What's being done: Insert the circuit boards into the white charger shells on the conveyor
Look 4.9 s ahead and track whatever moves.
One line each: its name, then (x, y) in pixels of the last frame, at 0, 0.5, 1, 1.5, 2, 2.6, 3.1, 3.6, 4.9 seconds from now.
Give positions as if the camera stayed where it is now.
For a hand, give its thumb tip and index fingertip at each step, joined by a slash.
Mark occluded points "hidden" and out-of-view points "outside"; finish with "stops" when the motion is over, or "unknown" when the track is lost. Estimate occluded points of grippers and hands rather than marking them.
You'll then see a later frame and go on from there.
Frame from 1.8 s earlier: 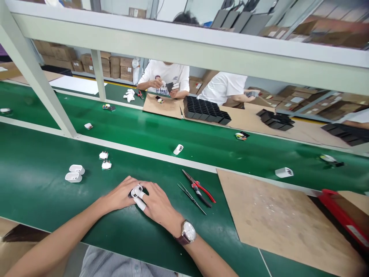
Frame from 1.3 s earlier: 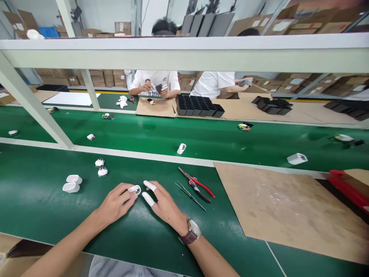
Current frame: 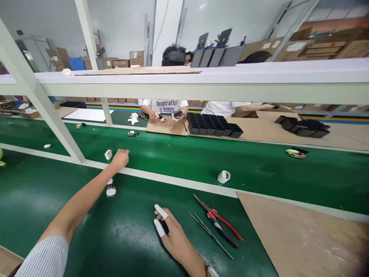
white charger shell: (86, 208) (95, 210) (105, 213) (134, 209) (135, 213) (137, 216) (135, 212) (135, 218) (132, 223)
circuit board with white cap: (97, 154) (97, 154) (145, 213) (148, 217) (146, 220) (144, 219) (145, 221) (145, 223) hidden
left hand: (131, 161)/(133, 155) (107, 205)/(106, 194) (108, 217)/(105, 220) (139, 226)/(138, 201) (137, 223)/(141, 200) (138, 224)/(144, 202) (138, 225)/(145, 221) (140, 224)/(142, 201) (142, 229)/(147, 208)
right hand: (160, 221)/(155, 205) (155, 223)/(150, 204) (149, 223)/(142, 205) (152, 226)/(146, 207) (153, 226)/(148, 210) (151, 227)/(147, 210) (151, 228)/(149, 215) (152, 231)/(149, 217) (151, 231)/(144, 226)

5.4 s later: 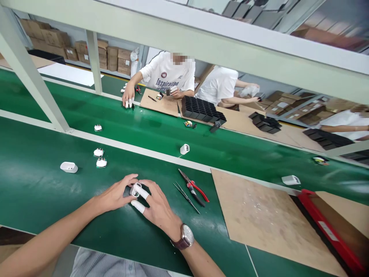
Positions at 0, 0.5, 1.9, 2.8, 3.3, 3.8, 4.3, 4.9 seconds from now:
white charger shell: (135, 190) (135, 188) (115, 125) (195, 151) stops
white charger shell: (69, 167) (69, 167) (69, 167) (97, 181) (125, 180) (129, 182) (125, 181) (123, 185)
circuit board with white cap: (101, 163) (101, 163) (101, 163) (134, 183) (144, 184) (140, 187) (145, 188) (149, 186)
circuit board with white cap: (98, 128) (98, 128) (98, 128) (98, 128) (98, 128) (98, 128) (98, 128) (182, 149)
left hand: (135, 196)/(138, 175) (133, 195)/(138, 174) (114, 125)/(109, 127) (104, 184)/(109, 173) (132, 196)/(132, 168) (131, 192)/(134, 172) (128, 184)/(132, 176) (129, 193)/(135, 179)
right hand: (135, 200)/(133, 187) (135, 199)/(132, 189) (151, 190)/(147, 183) (141, 188)/(131, 177) (148, 192)/(144, 175) (144, 192)/(142, 180) (151, 193)/(150, 181) (164, 162)/(170, 151)

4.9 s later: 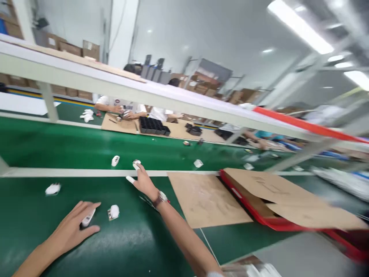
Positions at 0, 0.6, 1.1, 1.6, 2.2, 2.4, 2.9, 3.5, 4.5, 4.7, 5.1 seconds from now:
white charger shell: (88, 219) (92, 216) (95, 214) (95, 219) (95, 220) (95, 218) (97, 220) (96, 218) (98, 219) (96, 219) (95, 217)
circuit board with white cap: (114, 212) (114, 212) (114, 212) (103, 217) (100, 219) hidden hidden hidden hidden hidden hidden
circuit board with white cap: (137, 164) (107, 184) stops
right hand: (127, 180)/(131, 168) (108, 194)/(112, 189) (120, 221)/(118, 200) (109, 223)/(104, 212) (105, 225)/(101, 220) (101, 232)/(97, 220) (100, 228)/(96, 218) (101, 222)/(97, 211) (108, 218)/(100, 209) (106, 220)/(97, 215) (111, 212)/(105, 203)

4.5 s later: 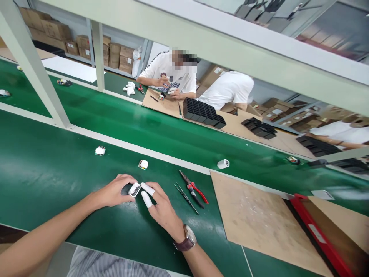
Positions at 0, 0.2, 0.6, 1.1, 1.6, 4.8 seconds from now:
white charger shell: (134, 189) (134, 189) (134, 188) (145, 188) (147, 183) hidden
left hand: (133, 199)/(137, 185) (133, 198)/(138, 185) (135, 196)/(138, 186) (140, 182)/(140, 184) (142, 173)/(139, 175) outside
right hand: (146, 194)/(140, 183) (143, 194)/(136, 187) (148, 188)/(144, 179) (146, 197)/(148, 180) (151, 196)/(156, 180) unknown

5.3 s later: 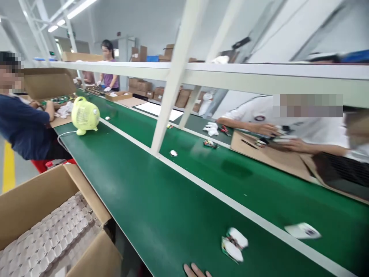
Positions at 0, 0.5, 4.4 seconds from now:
small bunch of white charger shells: (57, 249) (62, 197) (175, 195)

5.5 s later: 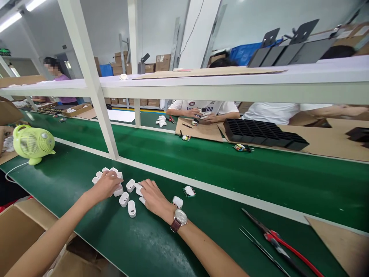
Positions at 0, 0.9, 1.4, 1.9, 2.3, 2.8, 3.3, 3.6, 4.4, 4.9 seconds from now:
circuit board with white cap: (178, 202) (178, 202) (199, 222) (199, 222) (200, 228) (197, 226) (192, 232) (186, 230) (186, 228) hidden
white charger shell: (132, 209) (153, 232) (177, 214) (177, 214) (175, 216) (171, 221) (179, 229) (178, 228) (180, 227) (181, 227)
left hand: (119, 183)/(123, 183) (156, 239)/(152, 238) (181, 222)/(177, 221) (180, 222)/(181, 207) (177, 226)/(179, 206) (180, 236)/(179, 206) (187, 239)/(186, 220) (186, 235)/(185, 219) (188, 237)/(186, 219) (188, 237)/(186, 220)
right hand: (143, 197)/(140, 195) (199, 218)/(195, 210) (207, 234)/(199, 218) (197, 198)/(189, 184) (212, 239)/(200, 215) (208, 237)/(203, 223) (204, 245)/(200, 229) (200, 246)/(193, 230) (197, 241)/(190, 226) (195, 238)/(188, 229)

